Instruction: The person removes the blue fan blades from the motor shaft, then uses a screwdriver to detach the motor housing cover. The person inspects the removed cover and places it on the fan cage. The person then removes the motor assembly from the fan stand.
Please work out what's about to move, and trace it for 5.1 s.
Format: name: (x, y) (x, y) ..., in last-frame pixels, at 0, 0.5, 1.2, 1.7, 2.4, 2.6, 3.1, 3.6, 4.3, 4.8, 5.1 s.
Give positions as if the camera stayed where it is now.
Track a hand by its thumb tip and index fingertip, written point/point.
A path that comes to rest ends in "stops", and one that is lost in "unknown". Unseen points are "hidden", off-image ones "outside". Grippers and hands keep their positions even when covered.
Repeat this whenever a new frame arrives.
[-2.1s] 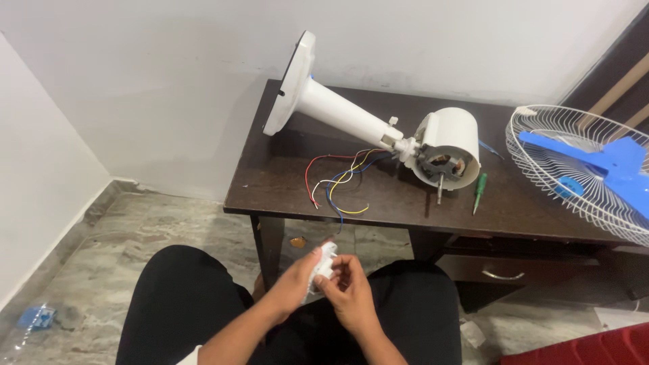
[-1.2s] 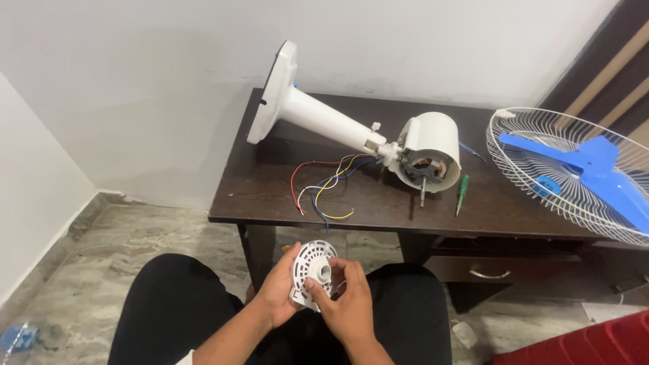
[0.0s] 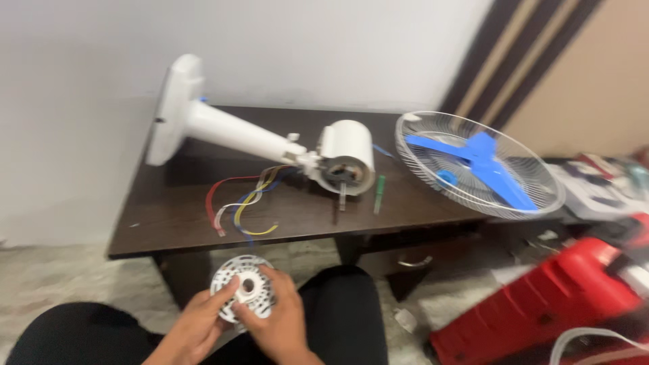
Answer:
left hand: (232, 281)/(247, 287) (227, 274)/(248, 280) (228, 283)/(245, 275) (236, 299)/(251, 281) (244, 290)/(259, 288) (244, 288)/(255, 288) (236, 289)/(246, 287) (238, 286)/(253, 292) (249, 293)/(255, 293) (246, 286)/(254, 286) (250, 293)/(255, 291)
right hand: (236, 308)/(261, 268) (239, 304)/(272, 261) (255, 298)/(269, 261) (266, 297)/(273, 273) (247, 301)/(274, 267) (246, 306)/(273, 267) (255, 301)/(271, 269) (237, 308)/(269, 267) (246, 314)/(277, 268) (261, 304)/(283, 265) (267, 294)/(277, 272)

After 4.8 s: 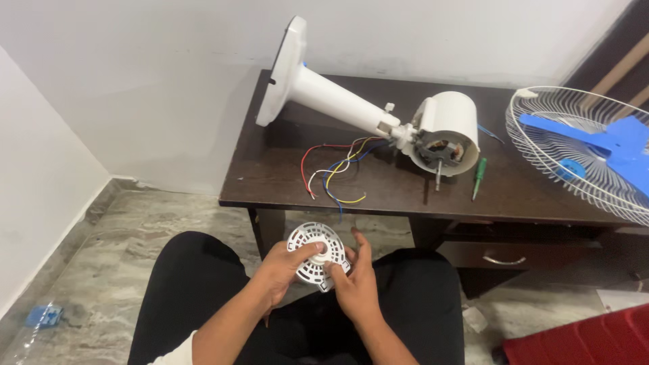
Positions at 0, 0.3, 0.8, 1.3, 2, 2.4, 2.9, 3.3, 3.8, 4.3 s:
white round slotted motor cover: (316, 254) (314, 253) (321, 259) (313, 264) (329, 270) (325, 260) (316, 256) (322, 269) (318, 259) (323, 269)
left hand: (318, 247)/(324, 248) (322, 253)/(326, 253) (312, 243)/(328, 262) (309, 244)/(320, 258) (324, 256)/(339, 267) (317, 241)/(330, 254) (308, 246)/(321, 249) (311, 256)/(326, 260) (305, 233)/(320, 246) (318, 249)/(333, 268)
right hand: (330, 266)/(352, 233) (336, 258)/(346, 239) (314, 263)/(335, 242) (327, 272)/(332, 241) (330, 263)/(341, 238) (321, 275)/(347, 235) (338, 259)/(338, 234) (328, 253)/(335, 247) (331, 270)/(340, 236) (324, 261)/(341, 244)

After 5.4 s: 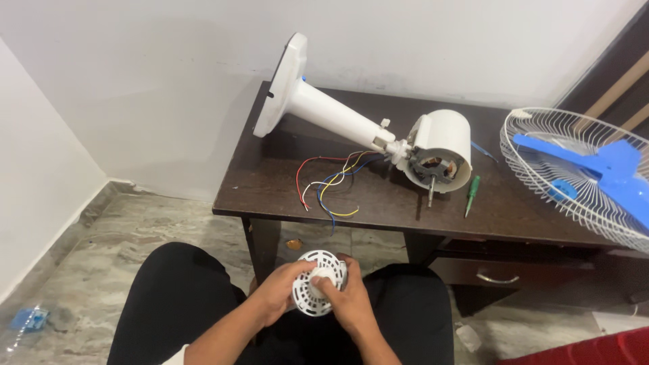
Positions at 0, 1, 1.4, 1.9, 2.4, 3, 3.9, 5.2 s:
left hand: (309, 265)/(323, 272) (304, 290)/(317, 279) (309, 275)/(321, 279) (312, 266)/(322, 273) (307, 287)/(324, 278) (315, 276)/(326, 282) (303, 277)/(320, 269) (307, 259)/(320, 278)
right hand: (318, 278)/(335, 257) (334, 271)/(333, 257) (315, 277)/(331, 256) (319, 297)/(337, 248) (341, 276)/(335, 255) (314, 285)/(338, 250) (337, 283)/(340, 245) (330, 264)/(335, 267)

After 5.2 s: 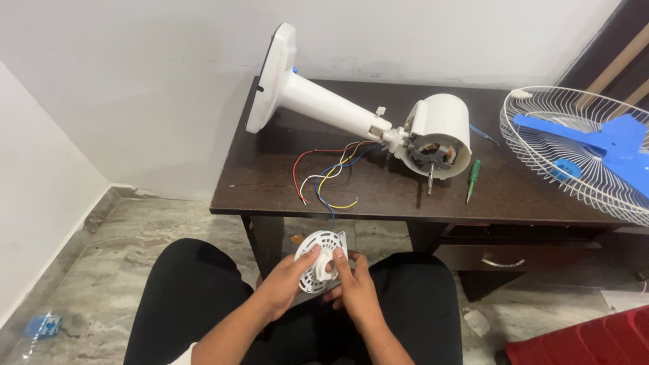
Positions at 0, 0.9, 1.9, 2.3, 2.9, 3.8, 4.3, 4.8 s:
white round slotted motor cover: (320, 262) (320, 252) (312, 251) (313, 249) (315, 251) (310, 256) (318, 254) (318, 255)
left hand: (314, 248)/(329, 267) (311, 258)/(326, 254) (309, 245)/(322, 249) (310, 248)/(322, 248) (302, 240)/(326, 247) (304, 242)/(322, 256) (314, 249)/(327, 261) (310, 249)/(326, 257)
right hand: (338, 253)/(344, 256) (341, 261)/(341, 247) (316, 270)/(337, 242) (336, 258)/(338, 241) (329, 260)/(332, 255) (324, 271)/(332, 246) (332, 260)/(330, 254) (350, 257)/(342, 259)

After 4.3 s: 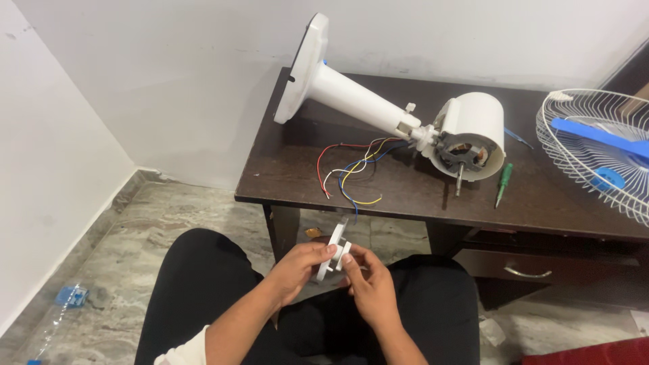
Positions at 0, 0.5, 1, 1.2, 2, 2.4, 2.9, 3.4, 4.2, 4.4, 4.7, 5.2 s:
left hand: (330, 245)/(342, 258) (326, 245)/(341, 254) (312, 234)/(331, 238) (312, 230)/(329, 234) (320, 235)/(336, 244) (323, 236)/(337, 248) (324, 240)/(337, 252) (332, 243)/(344, 258) (325, 234)/(334, 247) (320, 228)/(339, 245) (317, 229)/(337, 244) (311, 228)/(335, 253)
right hand: (346, 257)/(344, 251) (365, 256)/(356, 258) (363, 269)/(365, 241) (362, 270)/(357, 246) (362, 272)/(361, 238) (358, 271)/(359, 235) (342, 258)/(342, 249) (346, 259)/(342, 252) (331, 272)/(342, 245) (334, 275)/(335, 248) (343, 256)/(346, 249) (337, 261)/(349, 243)

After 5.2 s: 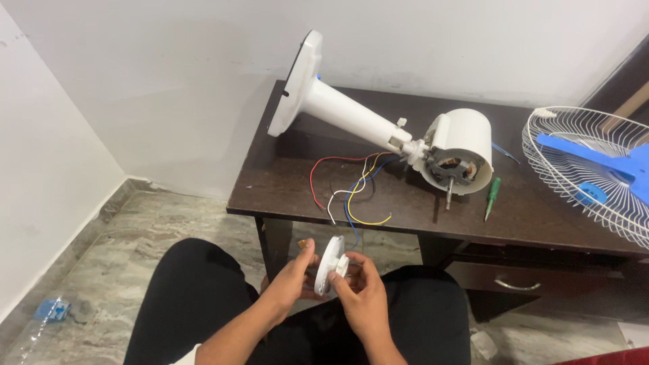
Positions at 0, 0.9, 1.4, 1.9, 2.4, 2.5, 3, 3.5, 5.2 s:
white round slotted motor cover: (331, 266) (338, 279) (335, 275) (337, 284) (335, 275) (337, 272) (350, 275) (333, 274) (487, 234)
left hand: (307, 241)/(331, 266) (343, 281)/(338, 253) (324, 263)/(318, 252) (322, 267)/(318, 255) (316, 260)/(315, 255) (315, 260)/(315, 255) (342, 299)/(336, 237) (341, 274)/(302, 227) unknown
right hand: (333, 275)/(345, 257) (360, 265)/(337, 277) (354, 271)/(342, 259) (355, 269)/(338, 266) (357, 268)/(335, 267) (361, 268)/(341, 264) (367, 265)/(348, 260) (356, 266)/(335, 264) (520, 241)/(517, 234)

